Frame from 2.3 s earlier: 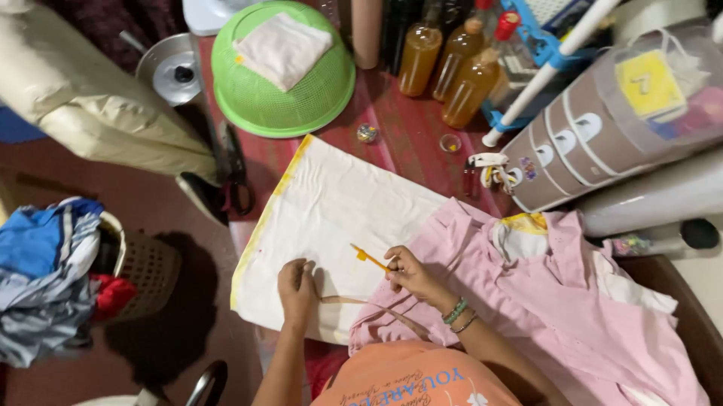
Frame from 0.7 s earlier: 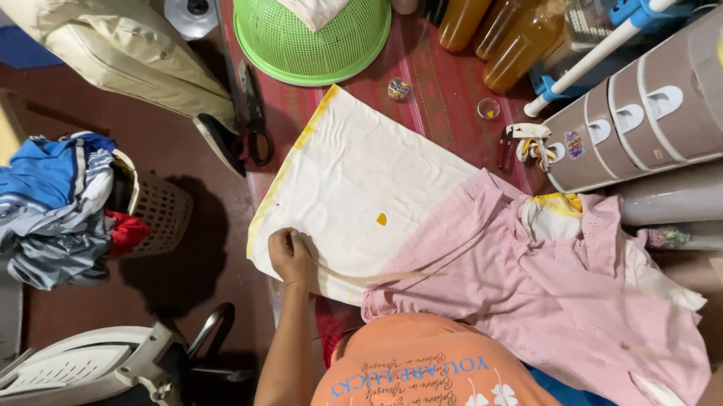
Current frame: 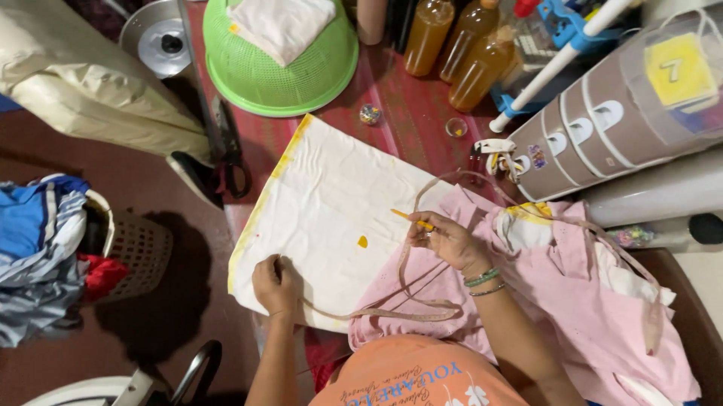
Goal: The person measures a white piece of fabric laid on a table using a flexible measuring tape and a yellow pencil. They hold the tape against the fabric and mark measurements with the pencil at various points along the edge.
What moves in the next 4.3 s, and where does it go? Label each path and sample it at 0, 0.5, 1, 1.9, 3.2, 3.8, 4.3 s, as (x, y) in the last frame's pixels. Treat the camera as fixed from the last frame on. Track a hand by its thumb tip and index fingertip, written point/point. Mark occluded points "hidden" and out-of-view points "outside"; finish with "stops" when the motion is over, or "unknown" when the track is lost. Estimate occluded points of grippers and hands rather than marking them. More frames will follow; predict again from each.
yellow pencil: (413, 220) (418, 221) (414, 236) (392, 220) (466, 136) stops
beige measuring tape: (423, 194) (424, 190) (422, 194) (421, 198) (415, 209) (420, 198) (415, 206)
yellow tailor's chalk: (363, 241) (363, 241) (363, 241) (363, 241) (363, 241) (371, 235) (349, 310)
left hand: (280, 262)/(278, 256) (280, 261)/(279, 256) (291, 262)/(287, 258) (336, 275)/(321, 260) (334, 272)/(321, 256) (321, 275)/(323, 254) (335, 257)/(329, 231)
right hand: (434, 217)/(410, 214) (412, 227)/(408, 222) (394, 236)/(397, 235) (369, 227)/(372, 229) (422, 189)/(415, 181) (374, 241)/(375, 233) (352, 307)/(351, 299)

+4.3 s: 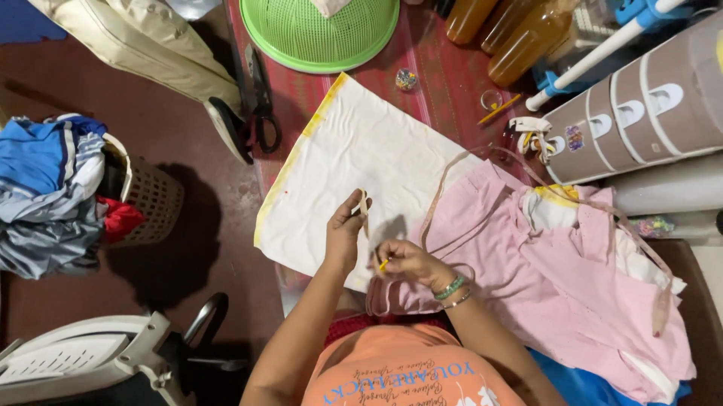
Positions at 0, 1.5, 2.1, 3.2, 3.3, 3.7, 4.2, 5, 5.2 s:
yellow tailor's chalk: (383, 265) (379, 239) (355, 276) (346, 267) (345, 265) (357, 257) (348, 270) (350, 257) (353, 256)
left hand: (362, 216)/(358, 190) (356, 302)/(358, 284) (351, 301)/(357, 287) (344, 293)/(348, 287) (344, 293)/(349, 286) (341, 295)/(350, 285) (346, 294)/(349, 292) (342, 294)/(359, 281) (343, 294)/(359, 280)
right hand: (379, 264)/(378, 256) (382, 241)/(384, 235) (364, 277)/(362, 271) (354, 272)/(363, 272) (355, 268)/(363, 270) (367, 259)/(373, 262) (356, 271)/(365, 273) (363, 262)/(372, 261) (363, 260)/(371, 260)

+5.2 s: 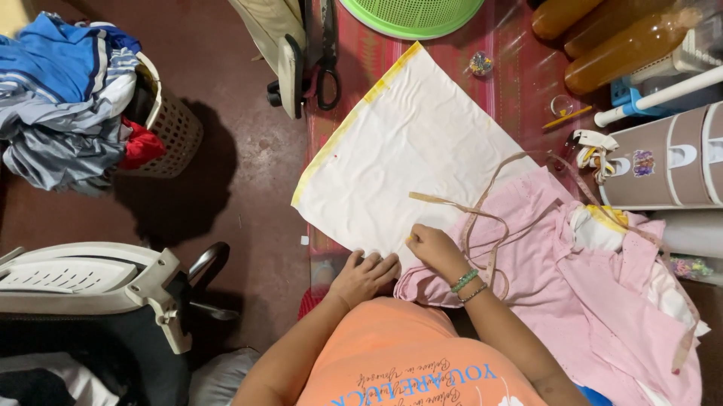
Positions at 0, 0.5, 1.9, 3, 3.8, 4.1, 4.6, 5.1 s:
yellow tailor's chalk: (409, 238) hidden (418, 219) (443, 204) (448, 190) (438, 189) (461, 174) (446, 183)
left hand: (382, 273)/(403, 263) (391, 281)/(401, 265) (412, 265)/(410, 237) (419, 257)/(416, 229) (423, 236)/(430, 206) (426, 229)/(429, 204) (430, 228)/(430, 204) (438, 213)/(438, 191)
right hand: (408, 244)/(415, 245) (412, 236)/(418, 239) (419, 222)/(422, 221) (443, 210)/(441, 204) (447, 193)/(450, 192) (442, 191)/(440, 191) (459, 176)/(458, 176) (448, 184)/(446, 183)

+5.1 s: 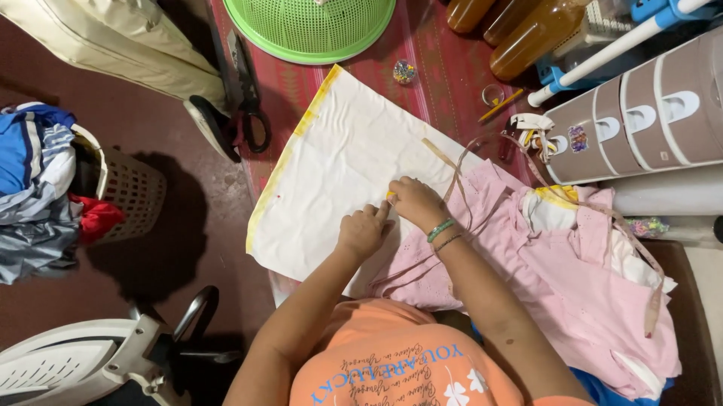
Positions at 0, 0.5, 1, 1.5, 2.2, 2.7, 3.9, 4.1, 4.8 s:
yellow tailor's chalk: (391, 195) (404, 177) (397, 181) (400, 171) (398, 171) (420, 150) (415, 149) (412, 152) (422, 134)
left hand: (388, 227)/(385, 204) (388, 226)/(384, 204) (391, 218)/(388, 195) (392, 216)/(388, 193) (394, 205)/(390, 181) (391, 203)/(390, 180) (401, 187)/(402, 164) (403, 185)/(403, 161) (403, 179)/(401, 158)
right hand: (392, 196)/(391, 195) (402, 179)/(405, 180) (399, 184)/(401, 187) (403, 172)/(402, 174) (399, 174)/(400, 173) (416, 154)/(422, 153) (412, 152)/(417, 150) (409, 154)/(414, 153) (420, 137)/(422, 136)

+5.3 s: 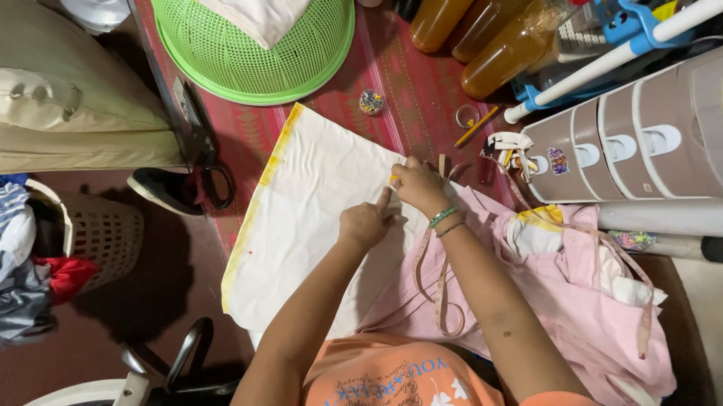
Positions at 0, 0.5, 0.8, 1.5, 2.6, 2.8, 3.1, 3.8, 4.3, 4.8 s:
yellow tailor's chalk: (393, 179) (406, 163) (399, 166) (409, 154) (426, 164) (397, 233) (394, 258) (393, 256) (375, 227) (377, 221)
left hand: (392, 221)/(387, 191) (392, 218)/(384, 189) (396, 212)/(387, 183) (393, 211)/(384, 183) (351, 234)/(350, 208) (331, 261)/(316, 229) (309, 269)/(290, 238) (320, 303)/(314, 278) (382, 258)/(374, 237) (383, 262)/(372, 242)
right hand: (394, 182)/(394, 178) (403, 166)/(405, 164) (401, 167)/(400, 166) (407, 155)/(407, 157) (420, 166)/(421, 166) (396, 234)/(401, 229) (390, 258)/(397, 258) (389, 256)/(398, 253) (372, 231)/(374, 226) (380, 224)/(379, 222)

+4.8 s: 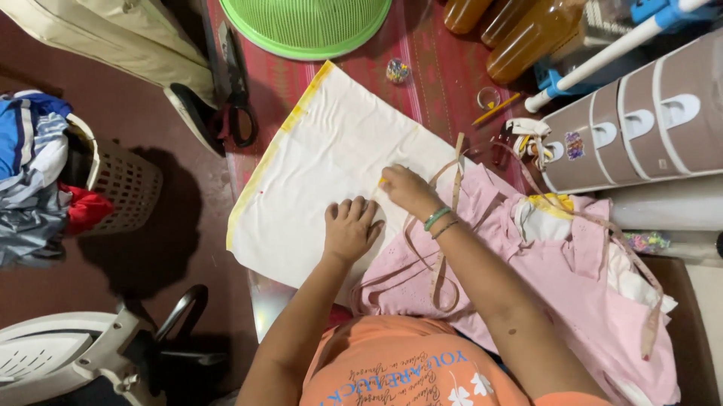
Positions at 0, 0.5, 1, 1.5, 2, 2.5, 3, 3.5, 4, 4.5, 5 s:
yellow tailor's chalk: (383, 180) (381, 179) (391, 169) (409, 146) (396, 156) (405, 142) (426, 148) (370, 229) (353, 239) (339, 269) (338, 271)
left hand: (383, 222)/(375, 200) (388, 215)/(377, 193) (389, 215)/(377, 193) (390, 218)/(378, 193) (406, 192)/(394, 167) (402, 191)/(392, 167) (382, 236)/(377, 207) (350, 269)/(335, 235) (316, 292)/(314, 255) (285, 299)/(293, 262) (301, 292)/(302, 270)
right hand: (385, 182)/(385, 183) (385, 183)/(386, 183) (392, 171)/(392, 169) (407, 152)/(409, 152) (398, 158)/(399, 158) (404, 145)/(408, 147) (425, 150)/(422, 151) (368, 231)/(374, 231) (350, 242)/(355, 238) (337, 267)/(346, 283) (338, 271)/(352, 277)

